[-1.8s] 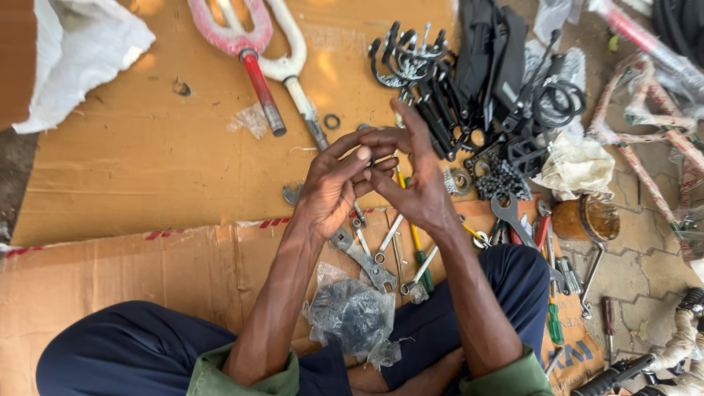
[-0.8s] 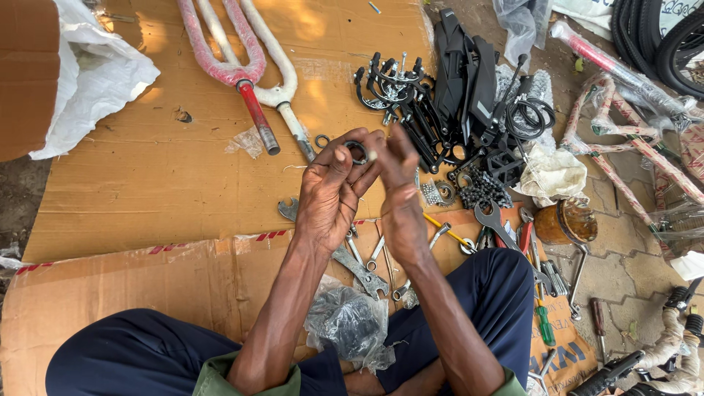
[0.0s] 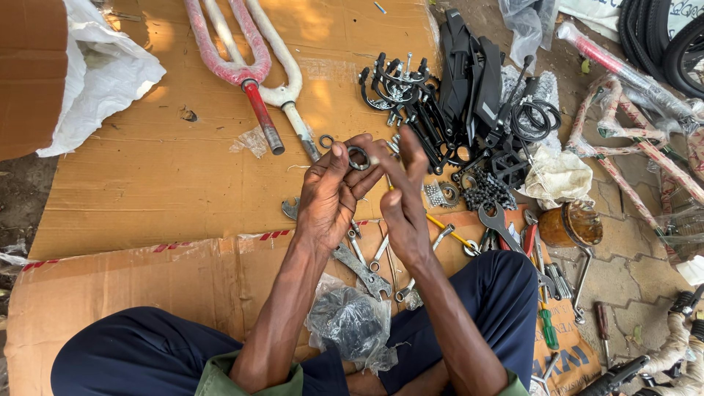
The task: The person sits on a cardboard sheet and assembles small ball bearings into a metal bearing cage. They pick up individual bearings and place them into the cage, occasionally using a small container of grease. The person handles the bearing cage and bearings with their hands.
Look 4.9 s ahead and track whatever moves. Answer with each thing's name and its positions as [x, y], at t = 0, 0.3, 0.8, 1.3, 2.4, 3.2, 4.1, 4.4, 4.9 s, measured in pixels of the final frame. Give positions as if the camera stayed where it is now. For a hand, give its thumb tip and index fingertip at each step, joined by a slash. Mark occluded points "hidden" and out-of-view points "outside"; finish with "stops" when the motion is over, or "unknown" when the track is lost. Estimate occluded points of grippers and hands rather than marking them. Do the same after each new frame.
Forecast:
metal bearing cage ring: [357, 157] [357, 156] [371, 172] [360, 162] [348, 162] [344, 153] [355, 154] [352, 159] [360, 167]
left hand: [336, 147]/[365, 141] [342, 151]/[363, 139] [361, 163]/[379, 152] [341, 152]/[368, 150] [330, 154]/[355, 150] [321, 144]/[353, 140] [330, 144]/[360, 139] [327, 149]/[358, 143] [338, 151]/[369, 157]
right hand: [390, 196]/[376, 151] [402, 210]/[365, 166] [357, 195]/[389, 130] [363, 211]/[379, 157] [569, 233]/[573, 218] [533, 188]/[451, 148] [347, 215]/[340, 188] [345, 205]/[346, 191] [362, 186]/[364, 170]

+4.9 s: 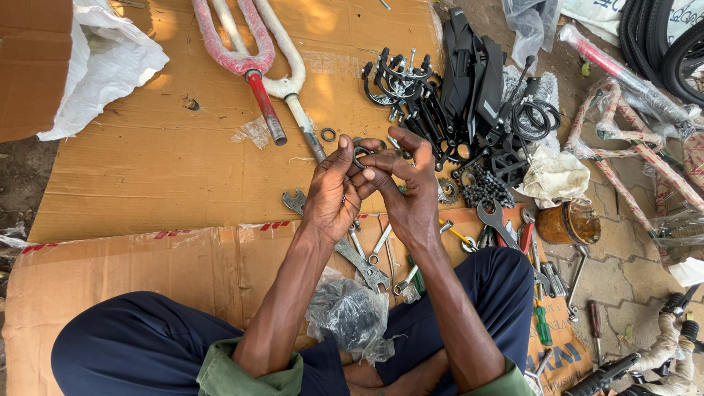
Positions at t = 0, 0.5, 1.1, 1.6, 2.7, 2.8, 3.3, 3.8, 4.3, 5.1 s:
metal bearing cage ring: [362, 157] [361, 158] [370, 161] [355, 155] [360, 160] [360, 161] [351, 156] [350, 154] [356, 157] [345, 171]
left hand: [341, 141]/[371, 148] [341, 142]/[370, 150] [357, 151]/[376, 143] [335, 145]/[362, 141] [340, 147]/[367, 152] [339, 149]/[367, 153] [329, 143]/[360, 146] [330, 145]/[353, 139] [337, 147]/[360, 142] [306, 141]/[359, 148]
right hand: [363, 177]/[366, 160] [364, 178]/[366, 160] [358, 181]/[387, 134] [341, 201]/[341, 189] [365, 178]/[363, 162] [366, 181]/[363, 163] [338, 208]/[337, 188] [347, 192]/[346, 181] [355, 175]/[358, 153] [343, 195]/[367, 138]

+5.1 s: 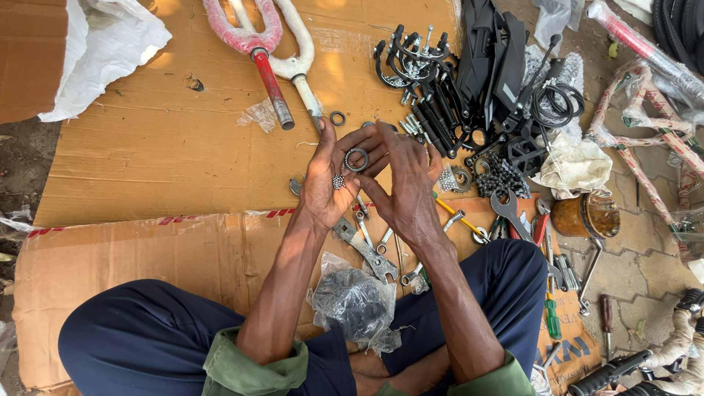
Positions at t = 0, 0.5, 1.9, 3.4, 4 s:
metal bearing cage ring: [356, 160] [373, 147] [363, 141] [365, 142] [370, 147]
left hand: [317, 127]/[371, 136] [362, 140]/[379, 123] [352, 141]/[369, 124] [347, 137]/[368, 126] [357, 138]/[376, 131]
right hand: [355, 185]/[382, 125] [365, 167]/[402, 120] [368, 156]/[370, 145] [372, 160]/[374, 150] [369, 167]/[378, 136]

